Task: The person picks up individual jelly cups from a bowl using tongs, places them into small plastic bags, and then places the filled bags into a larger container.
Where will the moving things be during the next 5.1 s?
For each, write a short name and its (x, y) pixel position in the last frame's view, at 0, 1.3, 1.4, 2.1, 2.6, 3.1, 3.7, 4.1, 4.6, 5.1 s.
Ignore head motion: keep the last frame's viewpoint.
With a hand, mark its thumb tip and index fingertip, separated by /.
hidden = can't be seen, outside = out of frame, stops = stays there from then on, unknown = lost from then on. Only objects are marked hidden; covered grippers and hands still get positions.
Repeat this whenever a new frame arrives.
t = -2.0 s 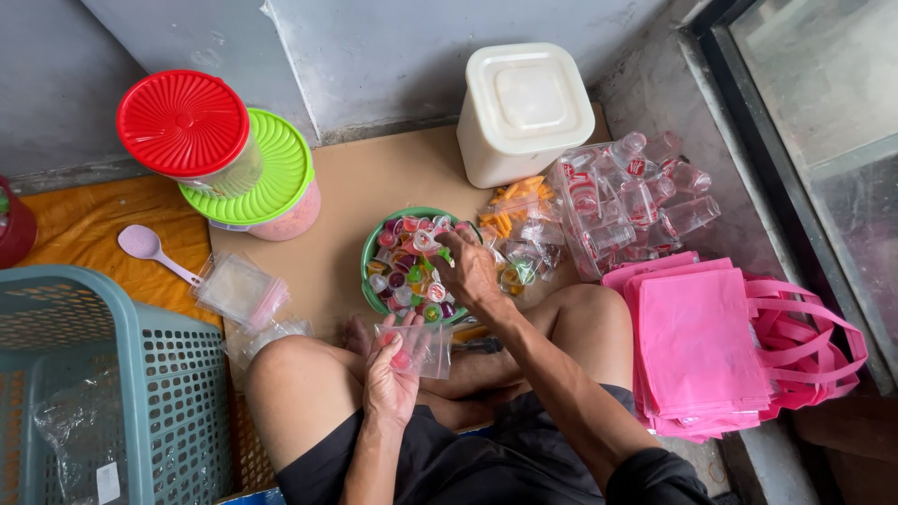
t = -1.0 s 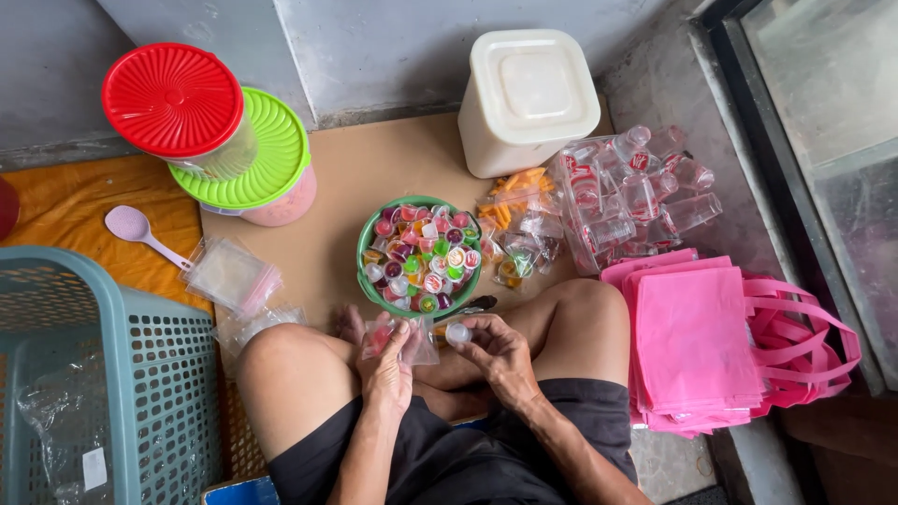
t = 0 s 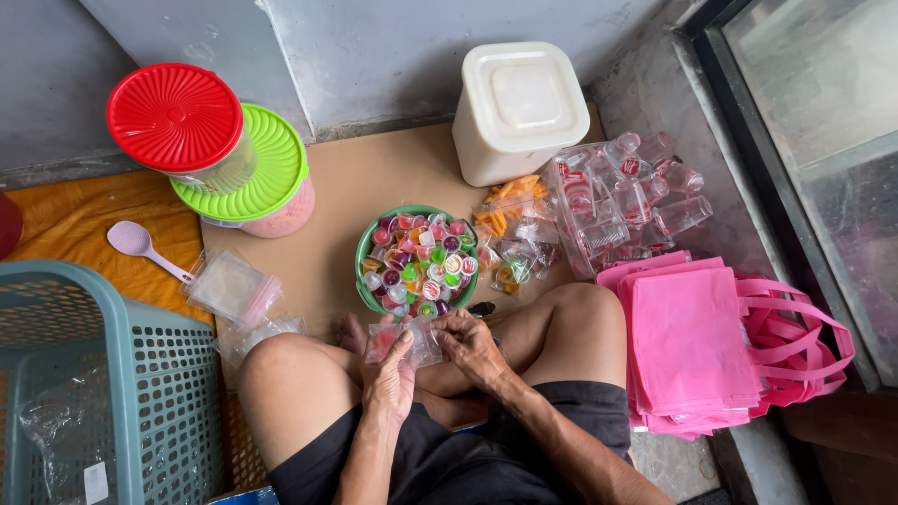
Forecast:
small clear zip bag with red jelly cups: (404, 342) (397, 340) (398, 340) (404, 341) (421, 341) (433, 341) (452, 375) (456, 373) stops
pale translucent jelly cup: hidden (438, 242) (441, 244) (426, 343) (434, 339) hidden hidden hidden hidden hidden
left hand: (409, 337)/(349, 316) (403, 333)/(346, 315) (403, 333)/(346, 315) (415, 339)/(392, 312) (416, 339)/(410, 314) (433, 351)/(422, 320) (439, 351)/(443, 348) (440, 350)/(441, 360) (444, 349)/(447, 357) (447, 352)/(449, 358)
right hand: (437, 331)/(429, 328) (439, 248)/(433, 237) (441, 251)/(437, 238) (439, 347)/(437, 342) (450, 346)/(448, 336) (467, 337)/(469, 347) (469, 349)/(471, 334) (473, 343)/(481, 332) (470, 344)/(476, 333) (466, 344)/(472, 333)

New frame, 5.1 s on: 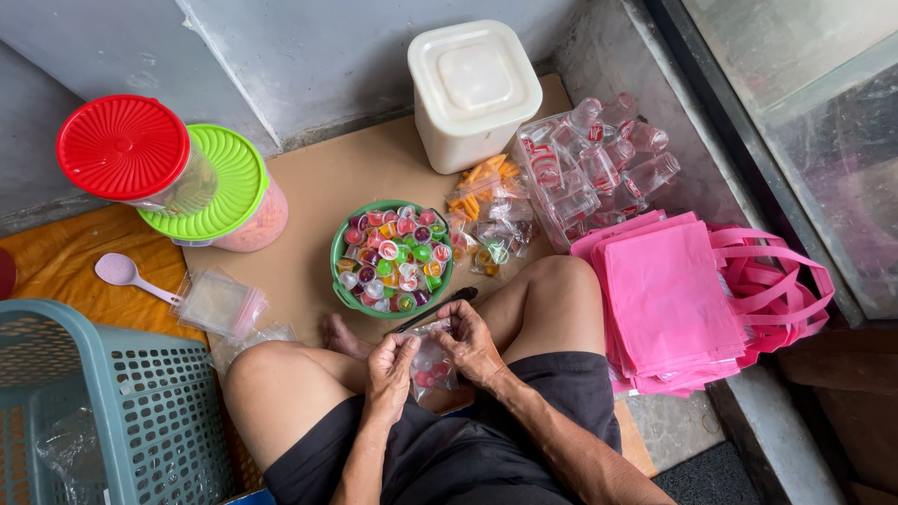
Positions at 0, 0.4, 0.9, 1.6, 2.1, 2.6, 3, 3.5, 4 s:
left hand: (414, 340)/(419, 345) (411, 337)/(416, 343) (410, 336)/(414, 342) (420, 341)/(422, 350) (423, 346)/(408, 335) (414, 344)/(396, 334) (406, 340)/(386, 335) (422, 349)/(407, 344) (401, 343)/(391, 347)
right hand: (432, 330)/(437, 319) (438, 326)/(448, 316) (444, 322)/(455, 316) (430, 335)/(445, 320) (431, 335)/(444, 325) (429, 336)/(445, 328) (433, 333)/(451, 327) (432, 345)/(442, 339) (451, 348)/(456, 339)

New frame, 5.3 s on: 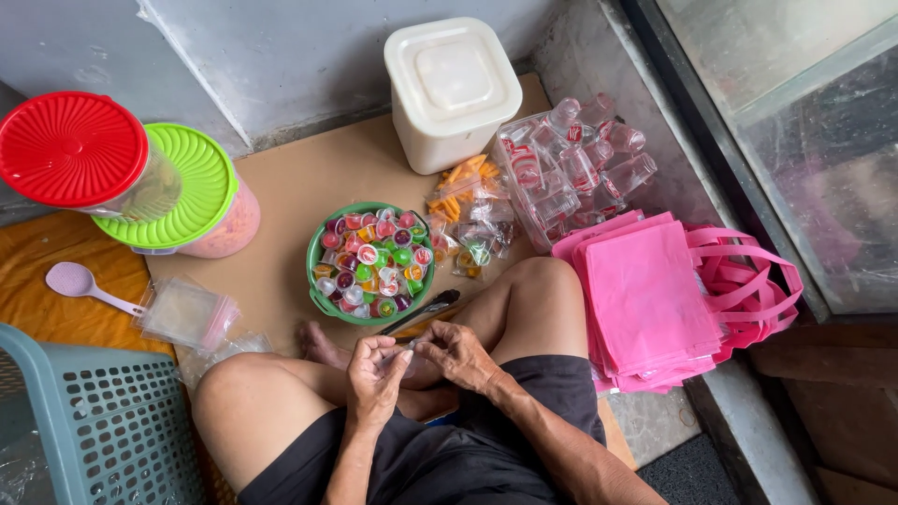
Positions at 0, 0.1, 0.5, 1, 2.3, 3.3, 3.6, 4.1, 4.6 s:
small clear zip bag with red jelly cups: (417, 361) (417, 360) (409, 349) (506, 248) stops
small clear zip bag: hidden hidden hidden hidden hidden hidden (126, 420) (167, 316) (177, 316)
left hand: (407, 354)/(393, 344) (407, 354)/(392, 346) (390, 352)/(371, 345) (362, 339)/(347, 340) (151, 390)/(153, 392) (179, 416)/(188, 416) (114, 445)/(111, 433) (170, 334)/(159, 328) (182, 347)/(152, 354)
right hand: (417, 346)/(421, 349) (418, 347)/(421, 349) (422, 337)/(443, 341) (523, 227)/(516, 233) (461, 317)/(463, 296) (458, 316)/(461, 294) (450, 318)/(454, 294) (451, 342)/(452, 323) (444, 338)/(447, 321)

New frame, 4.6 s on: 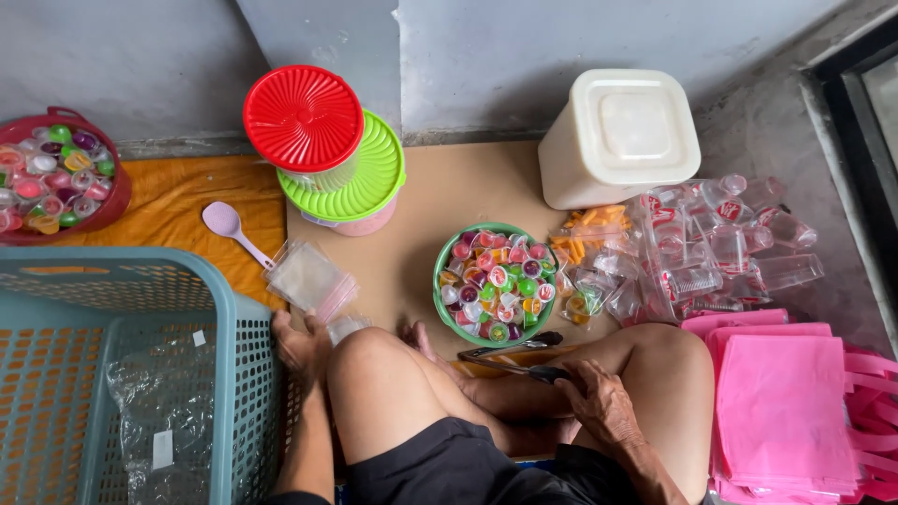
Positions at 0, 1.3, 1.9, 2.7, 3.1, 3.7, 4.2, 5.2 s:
small clear zip bag: (312, 282) (411, 393) (493, 395) (489, 395) (468, 387) (466, 385) (486, 382) (440, 378)
whitish jelly cup: hidden hidden hidden hidden (522, 311) (524, 333) (511, 387) (461, 362)
left hand: (309, 313)/(280, 311) (435, 391)/(424, 368) (511, 388)/(489, 366) (499, 383)/(492, 365) (474, 369)/(476, 365) (465, 365)/(472, 364) (498, 379)/(491, 349) (451, 372)/(444, 348)
right hand: (561, 382)/(564, 365) (525, 400)/(518, 405) (523, 409)/(533, 425) (513, 411)/(525, 444) (519, 313)/(533, 294) (523, 337)/(526, 329) (519, 396)/(517, 383) (477, 316)/(492, 312)

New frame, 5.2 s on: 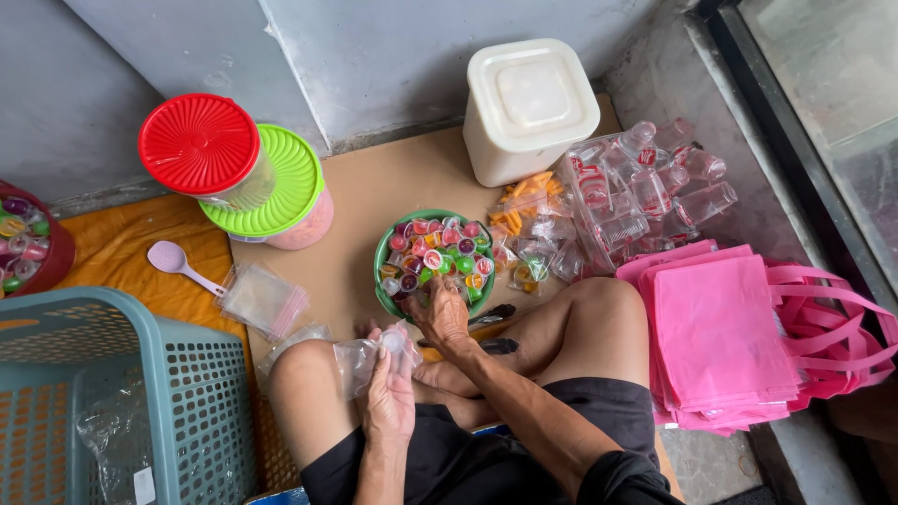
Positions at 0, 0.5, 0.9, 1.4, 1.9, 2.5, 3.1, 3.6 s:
small clear zip bag: (376, 359) (381, 356) (393, 353) (407, 355) (427, 344) (431, 351) (402, 350) (400, 350)
clear jelly cup: hidden (422, 305) (446, 334) (439, 349) (440, 334) hidden hidden hidden
left hand: (383, 352)/(378, 331) (388, 348)/(378, 325) (403, 343)/(382, 322) (425, 348)/(417, 326) (415, 346)/(419, 324) (432, 346)/(431, 323) (394, 343)/(371, 321) (404, 341)/(367, 319)
right hand: (413, 298)/(428, 291) (418, 308)/(428, 298) (447, 337)/(455, 327) (448, 352)/(445, 363) (458, 352)/(462, 328) (454, 354)/(442, 342) (413, 290)/(404, 275) (416, 283)/(423, 293)

